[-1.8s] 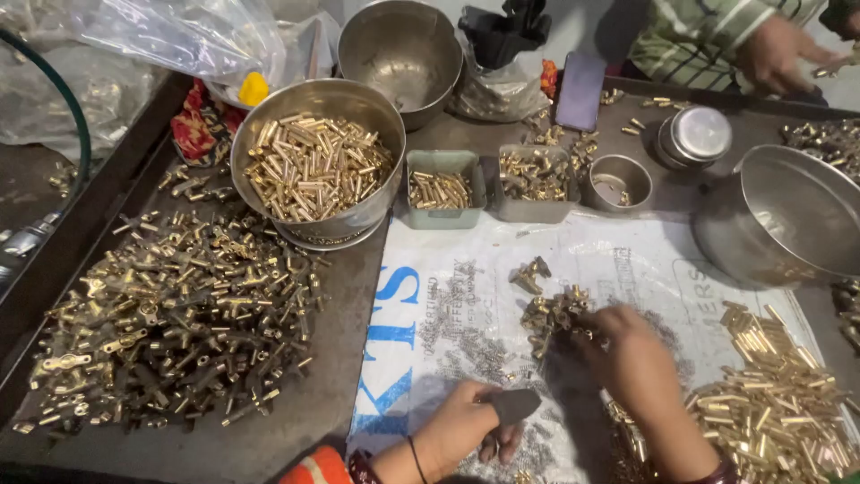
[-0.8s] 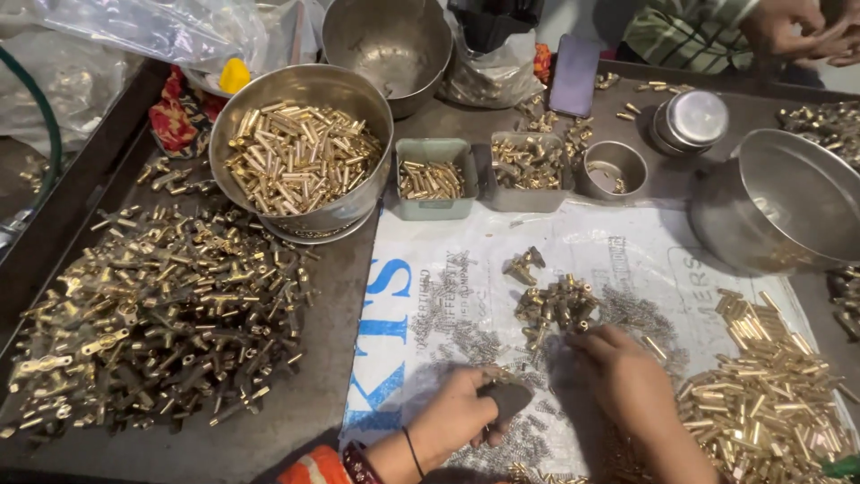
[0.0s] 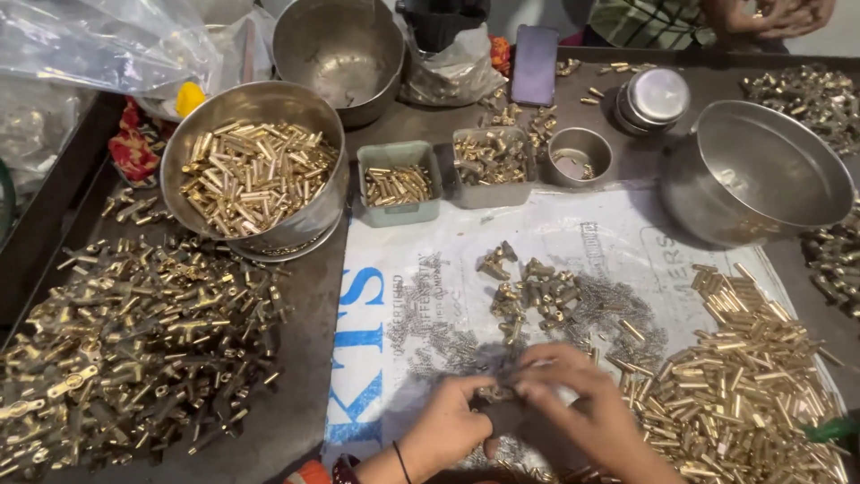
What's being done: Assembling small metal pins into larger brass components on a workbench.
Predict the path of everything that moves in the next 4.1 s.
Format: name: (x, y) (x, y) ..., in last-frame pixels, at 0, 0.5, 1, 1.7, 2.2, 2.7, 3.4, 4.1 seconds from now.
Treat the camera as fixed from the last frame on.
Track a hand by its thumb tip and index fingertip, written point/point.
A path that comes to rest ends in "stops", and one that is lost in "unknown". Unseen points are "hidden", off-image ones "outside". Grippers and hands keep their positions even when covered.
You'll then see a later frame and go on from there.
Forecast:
brass component with pin sockets: (494, 393) (492, 392) (509, 397) (479, 451) (492, 414) (484, 409) (490, 412) hidden
left hand: (505, 417)/(523, 399) (496, 422)/(522, 404) (505, 423)/(518, 413) (508, 411)/(511, 438) (496, 374)/(508, 427) (482, 372)/(504, 399) (489, 382)/(512, 401) (480, 378)/(497, 381)
right hand: (529, 395)/(519, 381) (622, 363)/(627, 350) (547, 390)/(540, 374) (513, 433)/(509, 410) (615, 382)/(614, 366) (524, 417)/(515, 399) (508, 423)/(514, 421) (640, 322)/(644, 294)

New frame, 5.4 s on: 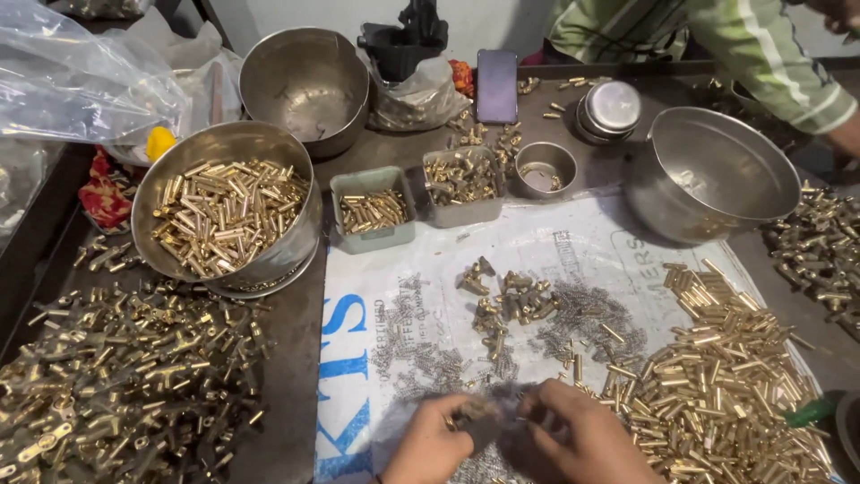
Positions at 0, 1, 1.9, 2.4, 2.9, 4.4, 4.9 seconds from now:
brass component with pin sockets: (473, 410) (483, 428) (488, 412) (496, 429) (495, 437) (467, 446) (372, 385)
left hand: (489, 431)/(495, 411) (492, 448)/(504, 434) (492, 433)/(501, 408) (496, 455)/(517, 437) (501, 460)/(518, 444) (473, 389)/(490, 404) (352, 398)/(385, 373)
right hand: (538, 439)/(528, 407) (614, 340)/(613, 325) (521, 428)/(516, 417) (524, 412)/(515, 399) (515, 429)/(504, 407) (500, 435)/(501, 416) (512, 434)/(514, 422)

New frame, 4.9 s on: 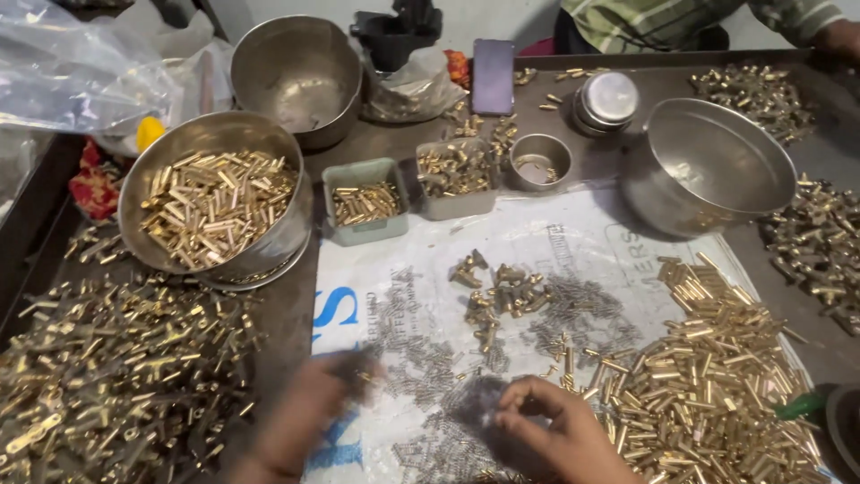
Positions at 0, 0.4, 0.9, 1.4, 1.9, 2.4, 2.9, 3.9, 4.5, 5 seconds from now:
brass component with pin sockets: hidden hidden hidden hidden (480, 298) (479, 317) (478, 312) (493, 374) (506, 407) (498, 408)
left hand: (343, 391)/(376, 367) (173, 348)/(140, 306) (487, 351)/(499, 305) (479, 348)/(487, 314) (458, 338)/(472, 317) (471, 364)/(467, 323) (467, 350)/(473, 312) (511, 408)/(518, 366) (494, 430)/(511, 396) (486, 433)/(500, 406)
right hand: (501, 428)/(504, 415) (501, 421)/(502, 420) (506, 438)/(507, 429) (534, 413)/(528, 388) (522, 387)/(521, 366) (536, 409)/(520, 379) (526, 389)/(525, 375) (588, 375)/(577, 356) (532, 418)/(522, 401) (525, 419)/(515, 404)

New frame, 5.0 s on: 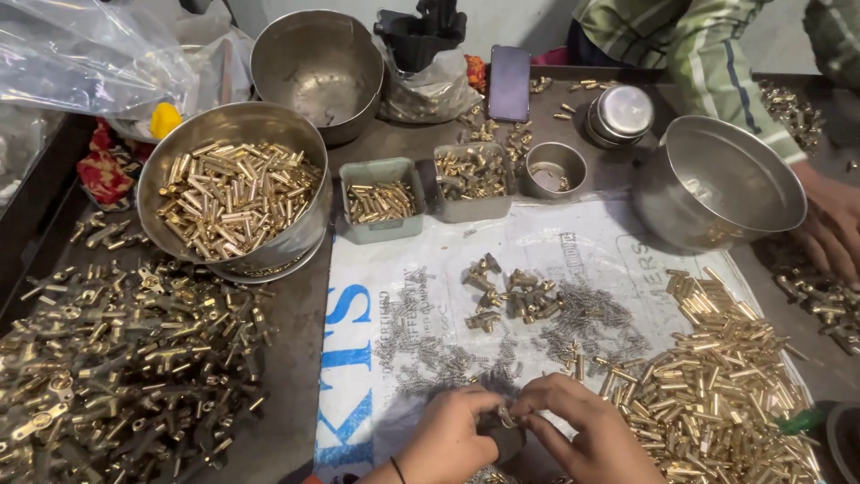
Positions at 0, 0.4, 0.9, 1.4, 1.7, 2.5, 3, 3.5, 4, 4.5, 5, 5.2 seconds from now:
brass component with pin sockets: (504, 415) (501, 413) (503, 409) (503, 408) (511, 418) (481, 416) (480, 406) (477, 427) hidden hidden hidden hidden
left hand: (492, 440)/(506, 413) (501, 441)/(510, 423) (521, 429)/(523, 406) (498, 436)/(504, 417) (508, 449)/(512, 433) (482, 398)/(496, 424) (474, 367)/(495, 418) (480, 396)/(496, 404) (474, 378)/(467, 410) (453, 395)/(462, 359) (451, 384)/(458, 361) (458, 394)/(469, 375)
right hand: (531, 428)/(522, 412) (526, 421)/(519, 408) (624, 368)/(620, 351) (527, 411)/(517, 397) (533, 406)/(516, 390) (566, 384)/(556, 366) (530, 403)/(524, 381) (505, 425)/(505, 407) (492, 329)/(495, 306) (472, 322)/(478, 310) (439, 317)/(437, 304) (428, 310)/(427, 301)

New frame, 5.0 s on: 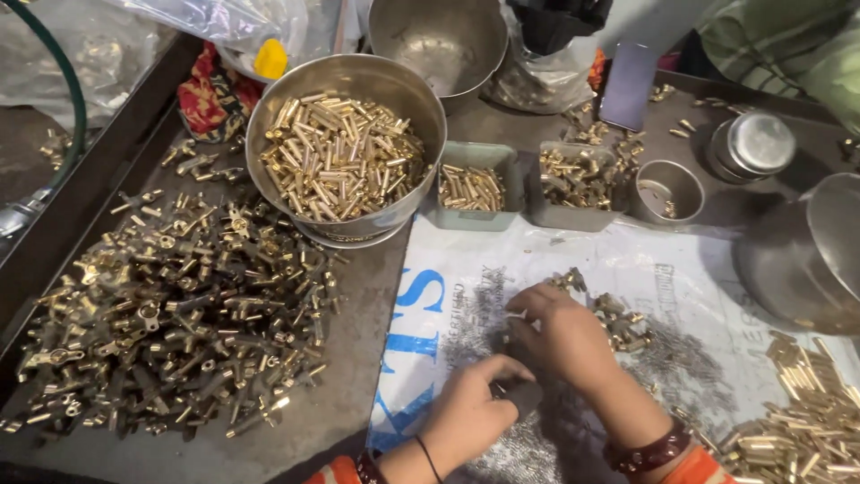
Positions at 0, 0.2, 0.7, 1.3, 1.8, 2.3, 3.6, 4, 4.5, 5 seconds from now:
brass component with pin sockets: hidden (502, 336) (496, 342) (562, 397) (555, 448) (548, 440) (553, 437) (556, 438) (531, 440) (509, 414)
left hand: (514, 400)/(524, 376) (520, 413)/(533, 394) (479, 356)/(489, 322) (527, 408)/(554, 386) (546, 474)/(557, 448) (560, 474)/(569, 455) (570, 468)/(565, 449) (554, 469)/(561, 447) (553, 424)/(558, 442) (515, 384)/(524, 418)
right hand: (510, 325)/(510, 311) (497, 314)/(497, 304) (607, 417)/(598, 395) (629, 447)/(621, 430) (575, 463)/(577, 443) (740, 410)/(722, 404) (579, 423)/(573, 410) (584, 424)/(581, 409) (563, 408)/(554, 383) (542, 375)/(539, 363)

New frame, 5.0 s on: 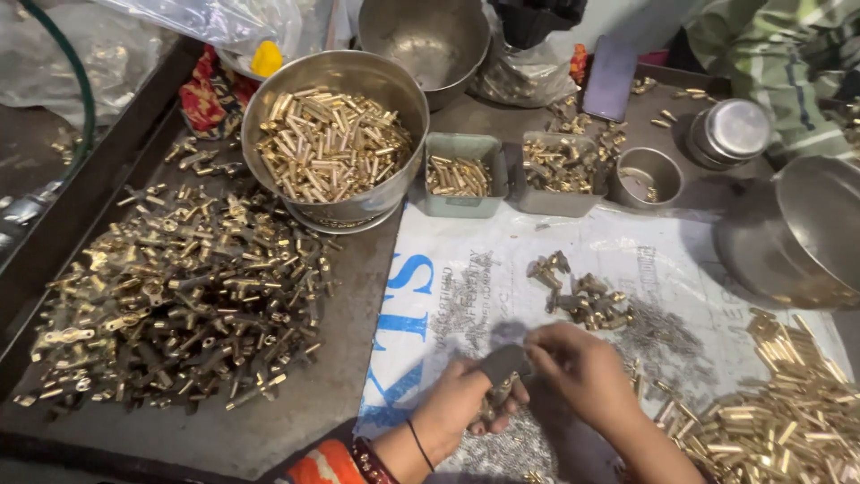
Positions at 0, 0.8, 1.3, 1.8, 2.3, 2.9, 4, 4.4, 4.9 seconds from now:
brass component with pin sockets: (503, 390) (501, 406) (508, 422) hidden hidden hidden hidden hidden hidden
brass component with pin sockets: hidden hidden hidden hidden (508, 378) (510, 401) (567, 417) (555, 415) (537, 413)
left hand: (508, 361)/(517, 394) (498, 380)/(508, 380) (521, 367)/(538, 392) (521, 364)/(542, 387) (519, 395)/(528, 388) (536, 415)/(542, 392) (553, 439)/(576, 418) (548, 461)/(576, 442) (544, 377)/(562, 412)
right hand: (535, 354)/(534, 344) (529, 402)/(531, 389) (556, 386)/(555, 375) (565, 339)/(569, 321) (562, 305)/(560, 295) (538, 406)/(545, 393) (606, 416)/(591, 396) (589, 457)/(578, 437) (621, 398)/(617, 377)

